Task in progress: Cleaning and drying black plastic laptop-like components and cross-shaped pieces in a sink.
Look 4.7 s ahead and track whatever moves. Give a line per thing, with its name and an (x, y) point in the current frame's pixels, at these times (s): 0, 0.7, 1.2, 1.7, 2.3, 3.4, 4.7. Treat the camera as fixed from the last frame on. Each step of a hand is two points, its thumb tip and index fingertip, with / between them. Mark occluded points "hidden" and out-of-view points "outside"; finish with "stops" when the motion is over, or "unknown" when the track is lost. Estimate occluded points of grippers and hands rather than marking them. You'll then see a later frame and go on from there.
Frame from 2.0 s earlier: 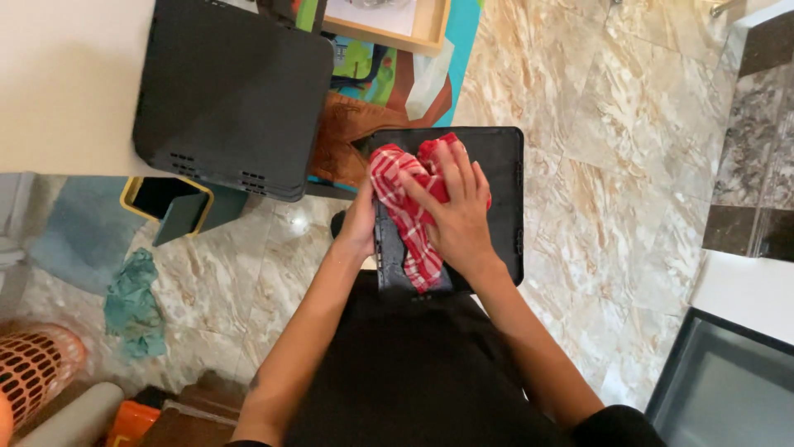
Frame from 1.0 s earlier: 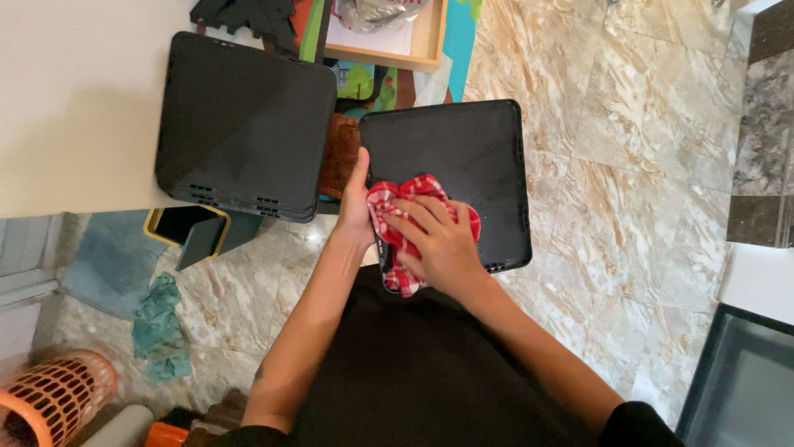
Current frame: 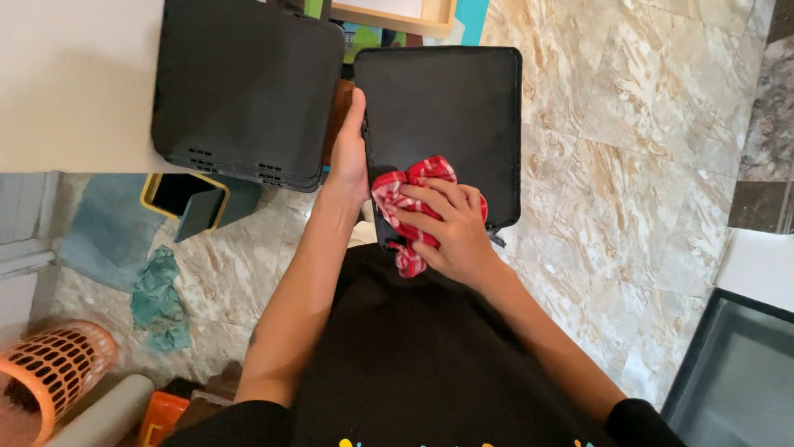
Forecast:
black square plastic panel: (440, 147) (435, 151) (438, 169) (431, 171) (435, 146) (414, 109) (507, 98)
red checkered cloth: (419, 209) (455, 194) (477, 151) (478, 131) (425, 188) (524, 189) (475, 187)
left hand: (356, 91)/(399, 92) (347, 99)/(390, 102) (352, 114)/(388, 110) (349, 118)/(386, 117) (353, 103)/(380, 97) (312, 96)/(353, 86) (461, 164)/(485, 119)
right hand: (418, 242)/(400, 213) (436, 226)/(427, 190) (463, 153)/(482, 112) (476, 134)/(494, 89) (404, 228)/(388, 187) (549, 179)/(552, 161) (501, 136)/(496, 119)

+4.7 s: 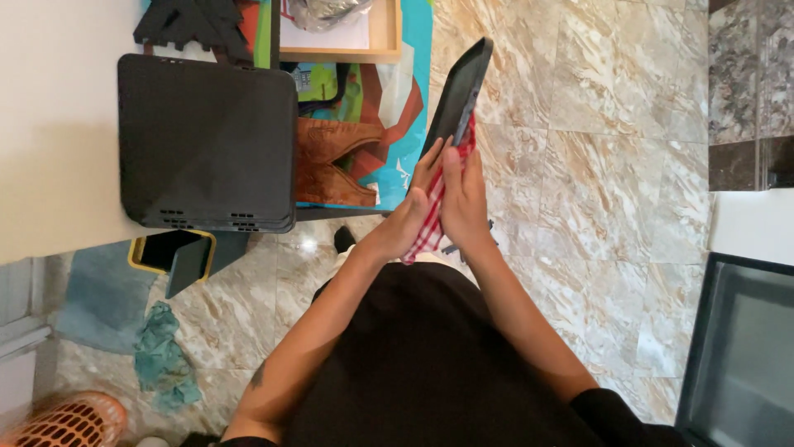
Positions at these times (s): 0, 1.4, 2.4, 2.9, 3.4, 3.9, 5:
black square plastic panel: (452, 118) (402, 187) (402, 186) (421, 199) (408, 198) (404, 191) (353, 141)
red checkered cloth: (439, 205) (459, 191) (390, 197) (370, 169) (468, 151) (459, 179) (431, 207)
left hand: (416, 188)/(437, 140) (448, 204)/(442, 197) (370, 176)/(384, 151) (371, 166)/(386, 139) (386, 177)/(401, 160) (381, 195)/(401, 187) (417, 198)/(433, 178)
right hand: (453, 154)/(448, 137) (463, 134)/(443, 142) (366, 229)/(345, 193) (334, 184)/(322, 150) (449, 118)/(457, 91) (418, 188)/(413, 155) (404, 215)/(418, 173)

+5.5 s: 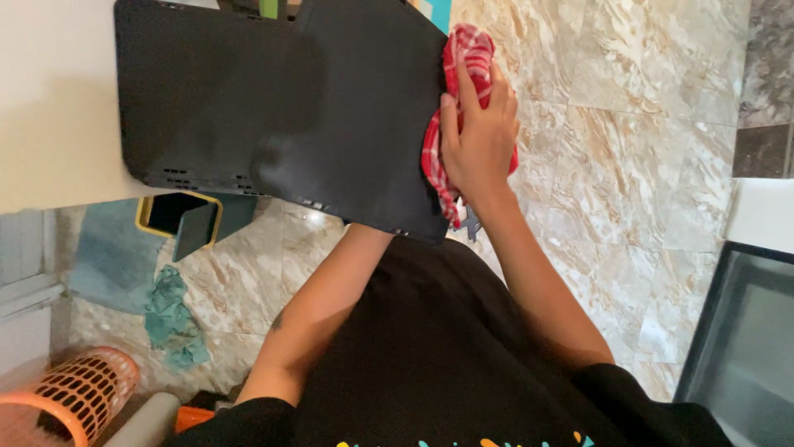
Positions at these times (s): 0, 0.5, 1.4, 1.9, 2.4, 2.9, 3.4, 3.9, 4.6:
black square plastic panel: (370, 114) (384, 103) (396, 206) (393, 181) (381, 160) (375, 95) (346, 54) (209, 84) (209, 98)
red checkered cloth: (464, 114) (387, 166) (466, 125) (507, 74) (483, 150) (502, 153) (402, 201) (321, 188) (309, 171)
left hand: (423, 136)/(439, 114) (379, 149)/(393, 117) (300, 166)/(363, 144) (357, 181)/(356, 181) (311, 157)/(317, 142) (283, 110)/(303, 94) (265, 121)/(274, 94) (256, 211)/(267, 205) (293, 204)/(303, 209)
right hand: (439, 104)/(454, 58) (336, 205)/(344, 139) (439, 83)/(438, 77) (515, 46)/(509, 40) (473, 125)/(469, 112) (516, 117)/(500, 98) (404, 163)/(403, 151) (301, 148)/(299, 148) (288, 148)/(294, 124)

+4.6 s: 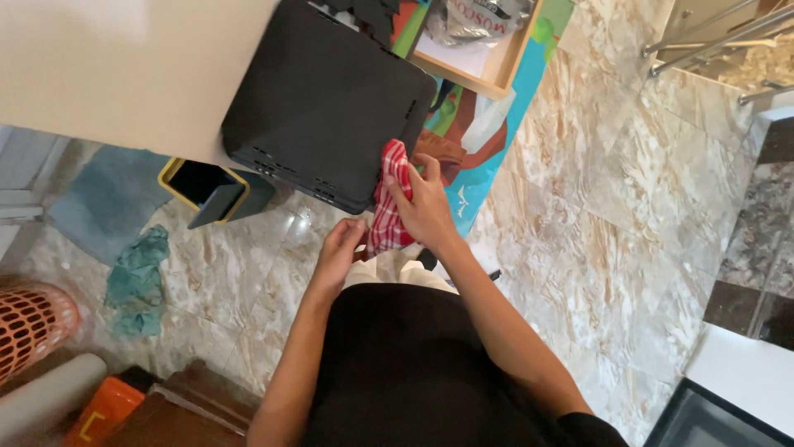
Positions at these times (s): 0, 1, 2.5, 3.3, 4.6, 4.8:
red checkered cloth: (392, 201) (509, 202) (482, 152) stops
bunch of black cross-shaped pieces: (370, 15) hidden outside outside outside outside
left hand: (360, 224)/(366, 231) (456, 239)/(452, 232) outside outside outside outside
right hand: (391, 178)/(401, 159) (518, 191)/(538, 180) (405, 5)/outside (404, 11)/(398, 7) (375, 2)/outside (388, 2)/outside

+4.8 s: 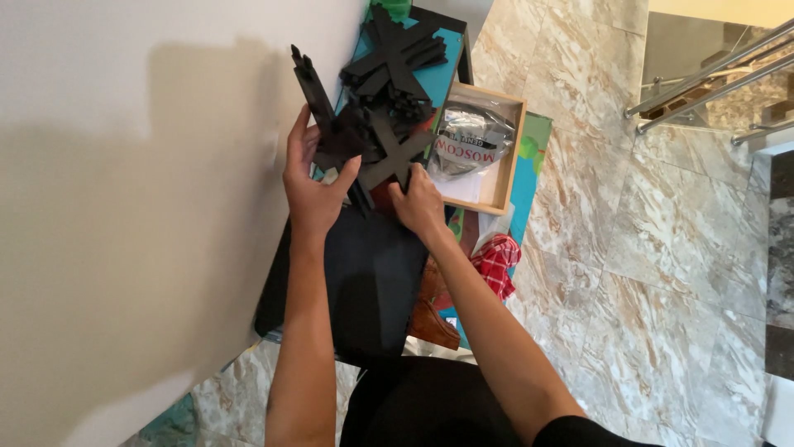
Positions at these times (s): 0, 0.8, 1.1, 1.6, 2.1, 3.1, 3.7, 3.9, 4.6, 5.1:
bunch of black cross-shaped pieces: (366, 143) (401, 354) outside outside outside outside outside outside hidden hidden
left hand: (358, 156)/(307, 104) (381, 377)/(386, 347) outside outside outside outside outside outside outside outside
right hand: (393, 182)/(412, 166) (459, 393)/(449, 366) outside outside outside outside outside outside outside outside

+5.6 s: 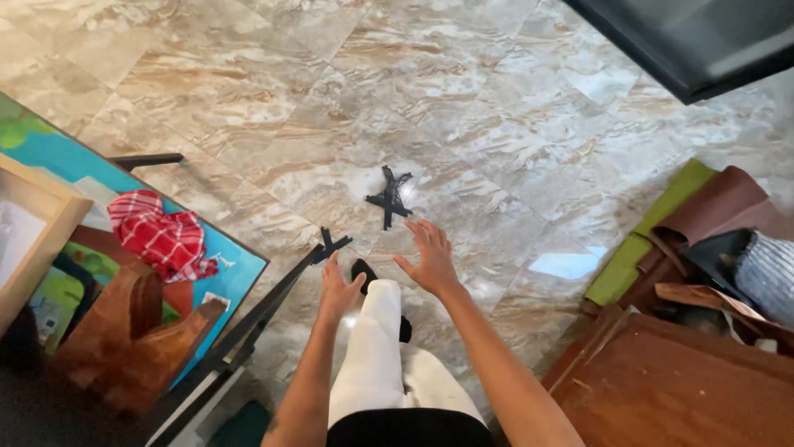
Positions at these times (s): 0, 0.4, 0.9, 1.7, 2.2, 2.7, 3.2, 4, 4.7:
black cross-shaped piece: (330, 246) (330, 246) (331, 242) (354, 210) (342, 226) (343, 214) (243, 200) outside outside
black cross-shaped piece: (388, 202) (388, 202) (388, 202) (396, 192) (362, 204) (371, 203) (245, 187) outside outside
black cross-shaped piece: (392, 187) (392, 187) (392, 187) (392, 187) (363, 210) (377, 213) (273, 199) outside outside
left hand: (363, 275)/(335, 250) (351, 259)/(339, 252) (345, 248)/(322, 227) (359, 207)/(330, 207) (346, 220)/(317, 229) (345, 209)/(337, 204) (245, 181)/(238, 162) outside outside
right hand: (395, 259)/(408, 222) (392, 225)/(405, 198) (380, 213)/(395, 181) (387, 197)/(399, 170) (353, 210)/(367, 185) (367, 205)/(363, 185) (248, 190)/(212, 162) outside outside

